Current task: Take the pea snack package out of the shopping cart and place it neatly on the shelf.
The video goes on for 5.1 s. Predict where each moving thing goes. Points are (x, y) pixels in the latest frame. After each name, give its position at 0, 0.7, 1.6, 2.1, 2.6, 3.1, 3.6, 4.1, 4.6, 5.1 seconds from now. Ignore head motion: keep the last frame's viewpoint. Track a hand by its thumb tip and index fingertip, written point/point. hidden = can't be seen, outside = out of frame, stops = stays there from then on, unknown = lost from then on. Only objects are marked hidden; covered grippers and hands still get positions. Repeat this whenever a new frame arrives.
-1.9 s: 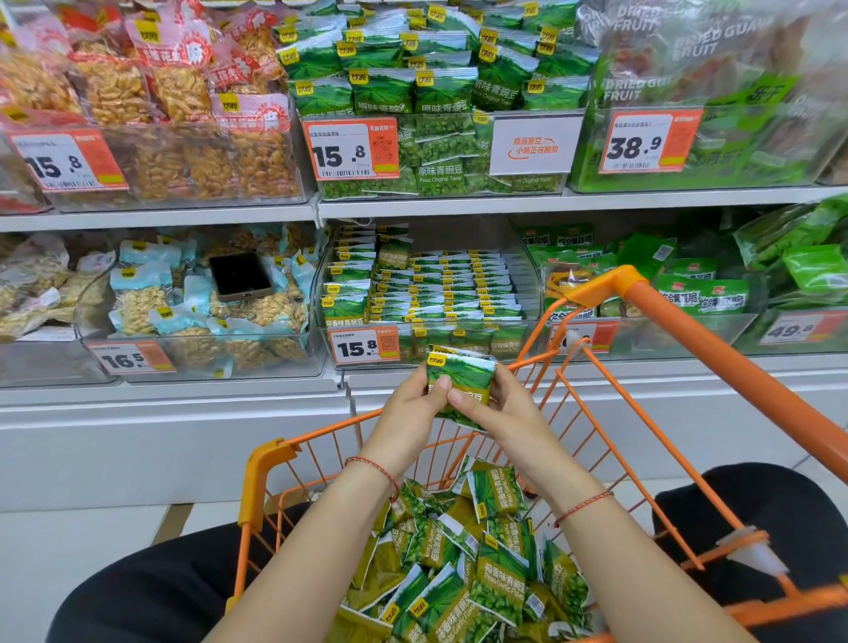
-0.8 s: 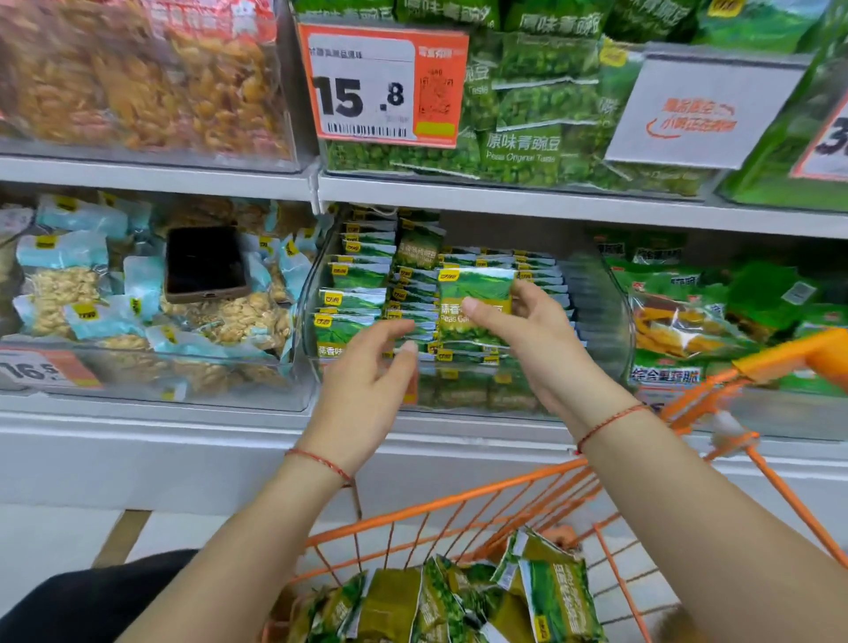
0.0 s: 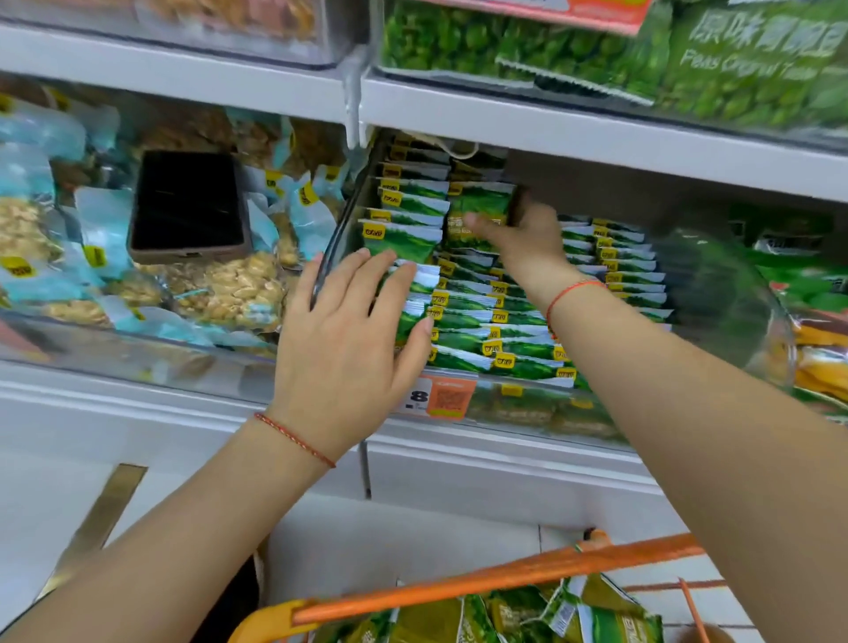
stack of green pea snack packets: hidden hidden hidden hidden (629, 633) outside (594, 616) (628, 610) (601, 621) (593, 623)
left hand: (418, 308)/(398, 268) (418, 307)/(398, 266) (569, 513)/(529, 426) outside outside outside (613, 586)/(599, 557) outside/(581, 558) outside/(564, 484) (619, 601)/(553, 473)
right hand: (463, 206)/(504, 189) (469, 224)/(516, 161) (612, 312)/(606, 253) outside/(685, 620) outside/(661, 567) (645, 621)/(673, 641) (672, 539)/(632, 524) (664, 585)/(641, 542) (659, 622)/(659, 526) outside/(605, 553)

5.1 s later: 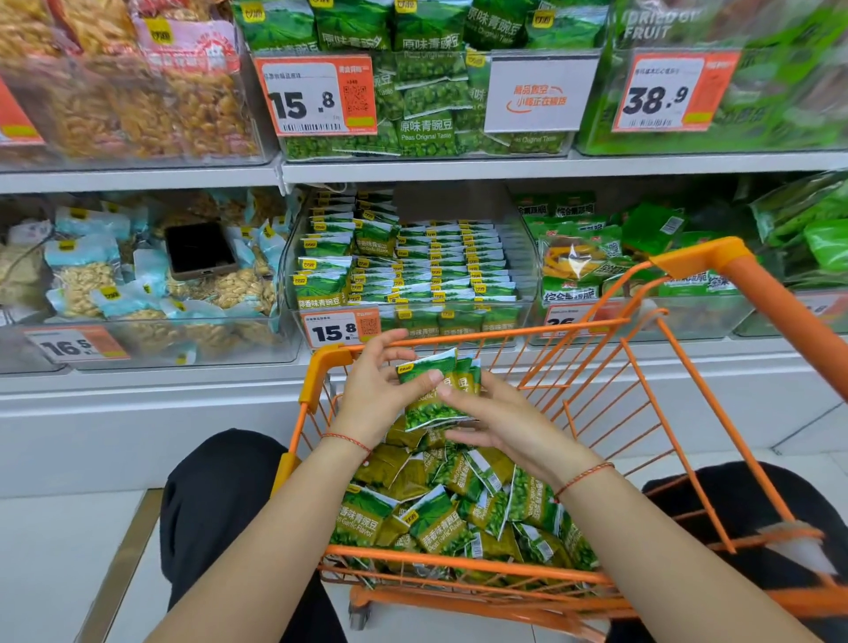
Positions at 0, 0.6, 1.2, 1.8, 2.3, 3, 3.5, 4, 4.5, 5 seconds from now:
stack of green pea snack packets: (437, 390) (439, 344) (399, 235) (397, 219) (389, 246) (377, 248) (370, 253) stops
left hand: (440, 369)/(410, 329) (441, 323)/(412, 320) (312, 238)/(316, 229) (301, 237)/(309, 228) (300, 242)/(309, 233) (301, 247)/(311, 237) (301, 239)/(313, 234) (330, 267)/(345, 267) (362, 456)/(356, 449) (383, 367)/(380, 364)
right hand: (435, 389)/(451, 371) (426, 349)/(462, 307) (375, 225)/(409, 234) (399, 203)/(398, 206) (379, 253)/(418, 234) (364, 251)/(391, 227) (366, 254)/(375, 218) (375, 271)/(373, 271) (405, 444)/(399, 410) (414, 422)/(425, 430)

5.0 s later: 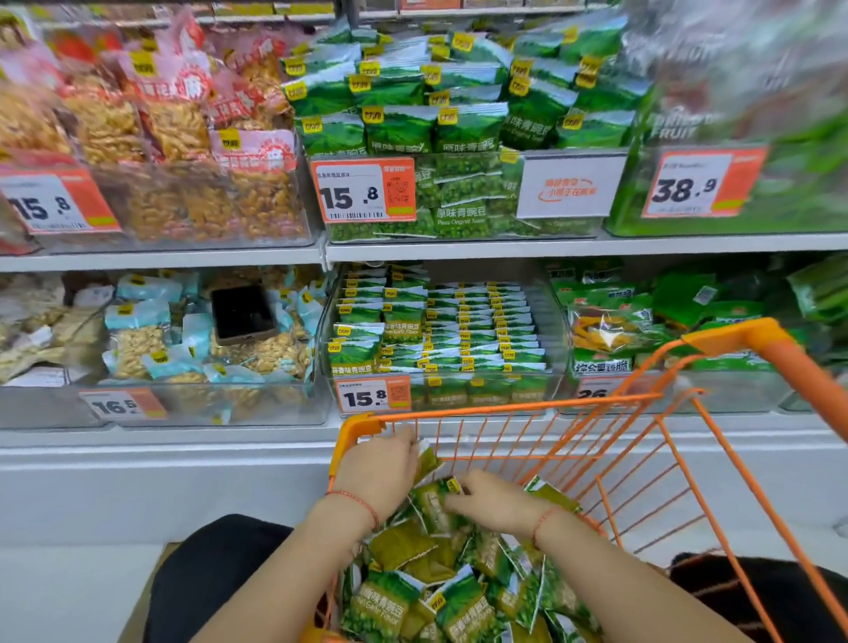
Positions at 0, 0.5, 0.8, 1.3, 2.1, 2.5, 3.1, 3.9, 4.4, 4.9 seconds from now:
stack of green pea snack packets: (431, 488) (485, 441) (490, 442) (484, 445) (513, 442) (508, 445) (533, 421) (495, 453) (494, 434) (488, 446)
left hand: (413, 438)/(409, 433) (459, 424)/(437, 411) (450, 454)/(476, 434) (459, 474)/(477, 452) (504, 477)/(494, 468) (471, 444)/(466, 453) (448, 521)/(464, 482) (462, 435)/(496, 434) (470, 415)/(455, 386) (482, 430)/(446, 411)
right hand: (443, 496)/(455, 506) (511, 444)/(519, 437) (501, 451)/(529, 432) (492, 439)/(489, 430) (511, 430)/(520, 408) (507, 418)/(507, 407) (526, 430)/(537, 408) (507, 441)/(497, 438) (492, 443)/(513, 402) (500, 421)/(502, 397)

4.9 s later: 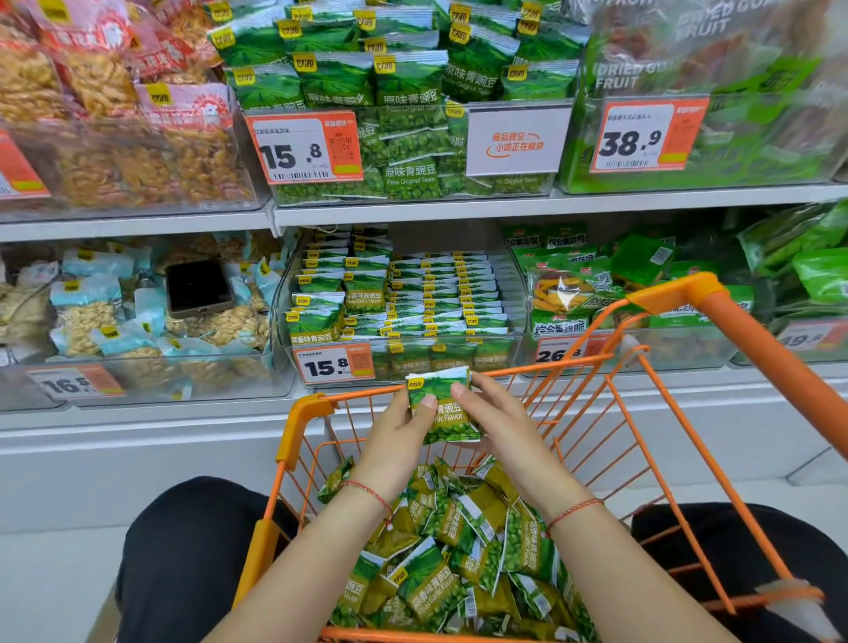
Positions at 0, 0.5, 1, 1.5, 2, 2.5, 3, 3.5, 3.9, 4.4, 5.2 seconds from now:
stack of green pea snack packets: (443, 404) (444, 395) (389, 329) (379, 298) (370, 305) stops
stack of green pea snack packets: hidden hidden hidden hidden hidden hidden hidden (341, 483) (340, 443) (384, 399) (429, 392)
left hand: (436, 388)/(404, 374) (436, 385)/(407, 371) (374, 315)/(350, 296) (275, 275)/(273, 265) (264, 280)/(257, 267) (279, 284)/(270, 266) (275, 301)/(272, 281) (276, 321)/(278, 299) (265, 317)/(275, 300) (389, 366)/(394, 363) (428, 370)/(433, 366)
right hand: (451, 378)/(458, 358) (439, 393)/(462, 351) (371, 334)/(388, 314) (363, 292)/(397, 277) (360, 310)/(379, 287) (359, 314)/(361, 284) (334, 378)/(344, 393) (384, 477)/(333, 449) (351, 438)/(342, 426) (410, 379)/(400, 369) (446, 347)/(431, 348)

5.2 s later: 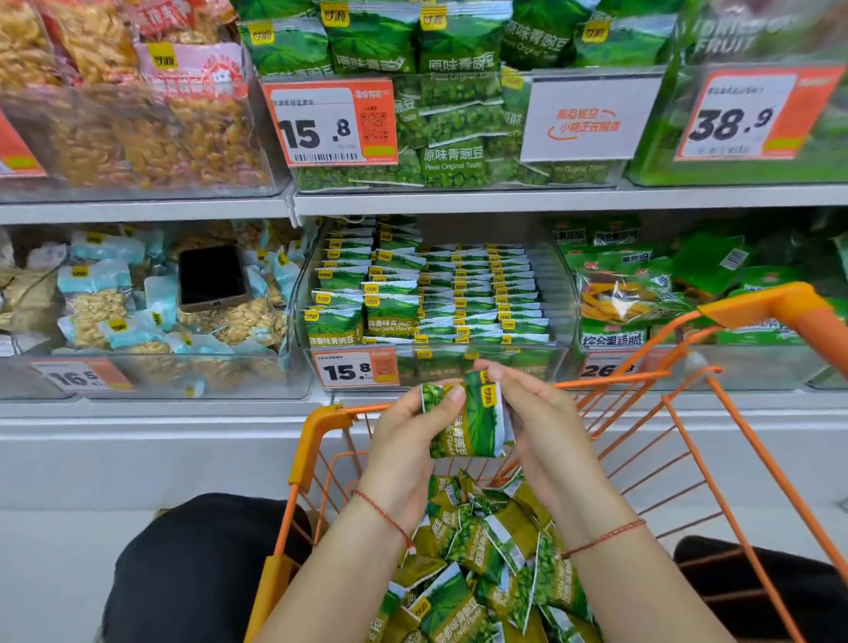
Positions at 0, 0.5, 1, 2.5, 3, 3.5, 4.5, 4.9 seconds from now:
stack of green pea snack packets: (466, 418) (427, 374) (396, 323) (383, 325) stops
left hand: (466, 393)/(471, 385) (390, 362)/(390, 346) (397, 317)/(396, 284) (342, 321)/(338, 314) (323, 299)/(321, 291) (321, 294)/(321, 285) (348, 336)/(360, 324) (416, 604)/(413, 541)
right hand: (488, 366)/(469, 363) (405, 409)/(431, 372) (400, 334)/(408, 317) (393, 312)/(409, 296) (416, 239)/(396, 264) (458, 219)/(450, 237) (439, 304)/(425, 314) (451, 613)/(482, 582)

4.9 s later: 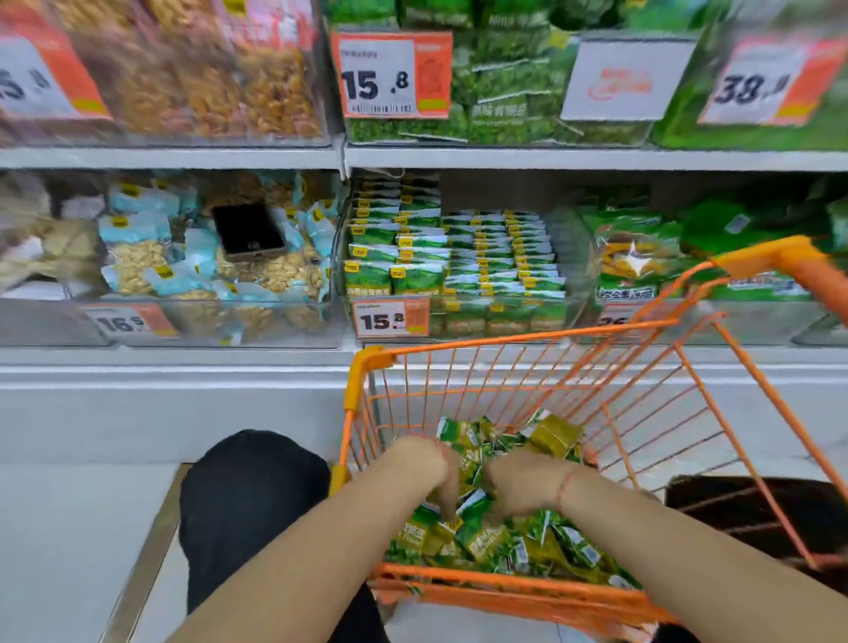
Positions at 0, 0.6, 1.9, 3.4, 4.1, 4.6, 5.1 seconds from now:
stack of green pea snack packets: (472, 497) (465, 475) (505, 394) (510, 288) (470, 201) (464, 191) (456, 197)
left hand: (453, 517)/(443, 471) (438, 464)/(456, 437) (496, 397)/(492, 384) (510, 294)/(486, 317) (416, 247)/(409, 237) stops
right hand: (482, 526)/(506, 503) (478, 557)/(498, 524) (493, 407)/(502, 383) (494, 303)/(501, 289) (450, 203)/(479, 204) (454, 204)/(477, 188) (459, 206)/(456, 172)

